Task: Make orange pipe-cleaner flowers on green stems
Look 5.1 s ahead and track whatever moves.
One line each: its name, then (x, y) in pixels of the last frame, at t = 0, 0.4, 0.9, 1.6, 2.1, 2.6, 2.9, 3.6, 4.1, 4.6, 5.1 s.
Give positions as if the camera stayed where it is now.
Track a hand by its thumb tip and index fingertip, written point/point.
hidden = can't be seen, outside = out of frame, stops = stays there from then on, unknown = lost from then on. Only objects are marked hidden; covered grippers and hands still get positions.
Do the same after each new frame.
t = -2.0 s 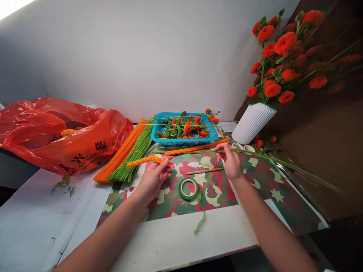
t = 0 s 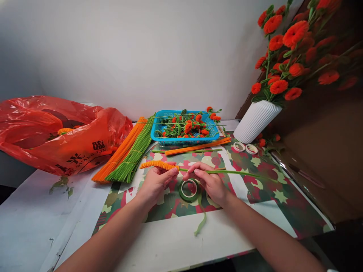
coiled orange pipe cleaner: (159, 164) (162, 167) (164, 163) (165, 164) (165, 164) (166, 165) (164, 164) (167, 166) (164, 164) (166, 166) (164, 164)
green pipe cleaner: (221, 172) (221, 175) (221, 174) (218, 175) (213, 170) (208, 171) (206, 168) (200, 171) (200, 168) (196, 172) (194, 168)
left hand: (180, 168)/(175, 168) (182, 171)/(179, 168) (171, 158)/(172, 163) (174, 162)/(176, 163) (173, 162)/(174, 160) (174, 164)/(175, 163) (172, 162)/(173, 160) (177, 165)/(178, 163) (173, 163)/(174, 162) (177, 166)/(178, 164) (173, 162)/(174, 162)
right hand: (194, 170)/(190, 173) (192, 172)/(187, 176) (195, 169)/(190, 171) (194, 168)/(190, 170) (192, 168)/(194, 168) (189, 172)/(189, 169) (193, 167)/(192, 166) (190, 171)/(189, 169) (193, 167)/(192, 167) (191, 170)/(189, 170) (194, 167)/(193, 166)

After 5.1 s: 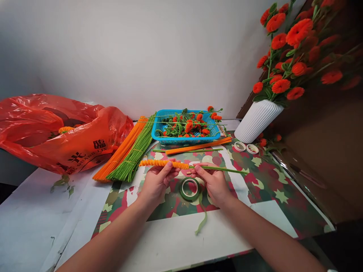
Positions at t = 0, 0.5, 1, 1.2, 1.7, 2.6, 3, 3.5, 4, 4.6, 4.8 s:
green pipe cleaner: (195, 167) (192, 168) (190, 170) (190, 168) (189, 167) (184, 167) (183, 166) (181, 168) (179, 164) stops

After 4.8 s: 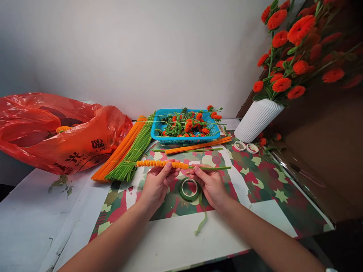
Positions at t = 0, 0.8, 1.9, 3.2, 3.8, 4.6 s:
coiled orange pipe cleaner: (163, 164) (166, 165) (184, 183) (184, 183) (179, 179) (179, 179)
green pipe cleaner: (178, 165) (177, 167) (203, 165) (201, 174) (198, 170) (198, 171)
left hand: (173, 163)/(173, 164) (176, 165)/(176, 163) (179, 178)/(182, 181) (183, 174)/(190, 172) (177, 168)/(182, 164) (178, 169)/(182, 165)
right hand: (195, 166)/(192, 166) (193, 168)/(190, 167) (203, 159)/(199, 155) (203, 161)/(194, 155) (202, 166)/(191, 164) (206, 167)/(191, 166)

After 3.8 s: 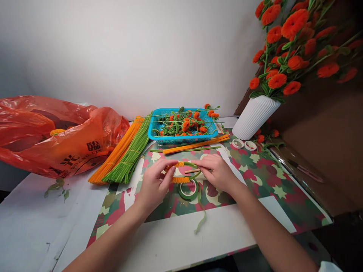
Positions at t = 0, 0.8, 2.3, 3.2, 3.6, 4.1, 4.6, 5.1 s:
coiled orange pipe cleaner: (177, 178) (177, 178) (176, 171) (179, 177) (176, 170) (182, 177) (179, 170) (179, 169)
green pipe cleaner: (196, 169) (196, 170) (193, 168) (193, 175) (192, 172) (194, 176) (192, 171) (194, 170)
right hand: (200, 165)/(189, 163) (204, 166)/(189, 165) (198, 164)/(194, 167) (196, 167)/(192, 171) (196, 167)/(192, 169) (198, 167)/(194, 170) (194, 165)/(192, 165) (194, 163)/(194, 162)

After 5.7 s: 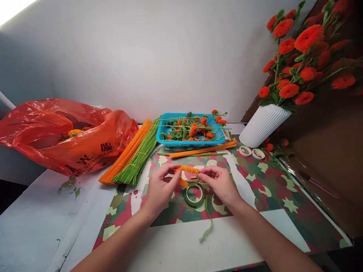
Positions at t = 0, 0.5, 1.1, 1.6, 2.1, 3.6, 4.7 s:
coiled orange pipe cleaner: (184, 174) (187, 177) (188, 179) (187, 175) (184, 179) (189, 175) (191, 176)
green pipe cleaner: (197, 178) (199, 179) (199, 180) (199, 179) (194, 185) (199, 177) (204, 179)
left hand: (183, 170)/(182, 168) (183, 174)/(186, 174) (186, 176)/(186, 174) (187, 173)/(183, 170) (185, 174)/(179, 175) (183, 173)/(187, 170) (191, 177)/(188, 172)
right hand: (197, 173)/(198, 173) (203, 172)/(199, 174) (203, 173)/(198, 176) (200, 172)/(200, 171) (195, 178)/(197, 177) (203, 174)/(197, 174) (206, 170)/(203, 172)

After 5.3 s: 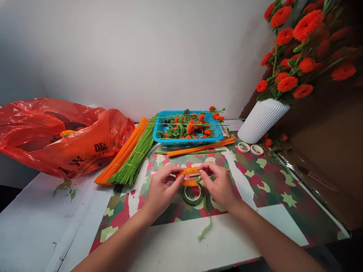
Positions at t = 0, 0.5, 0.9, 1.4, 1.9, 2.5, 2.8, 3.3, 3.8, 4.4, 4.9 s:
coiled orange pipe cleaner: (189, 176) (190, 181) (189, 179) (188, 176) (188, 180) (181, 170) (186, 174) (189, 182) (188, 182) (191, 176) (190, 180)
green pipe cleaner: (200, 179) (199, 181) (191, 179) (180, 175) (198, 192) (199, 169) (200, 177) (198, 185) (198, 187) hidden hidden
left hand: (185, 174)/(187, 172) (188, 179)/(187, 176) (186, 180)/(182, 179) (184, 181)/(185, 174) (181, 174)/(185, 170) (176, 169)/(178, 162) (183, 175)/(186, 165) (188, 184)/(188, 178) (182, 179)/(185, 174) (190, 181)/(190, 175) (184, 181)/(189, 181)
right hand: (202, 170)/(199, 172) (195, 176)/(190, 176) (196, 177)/(190, 176) (195, 180)/(193, 181) (193, 176)/(191, 173) (200, 171)/(204, 164) (201, 168)/(198, 169) (192, 175)/(192, 175) (192, 176)/(191, 176) (190, 183)/(189, 179) (191, 183)/(188, 184)

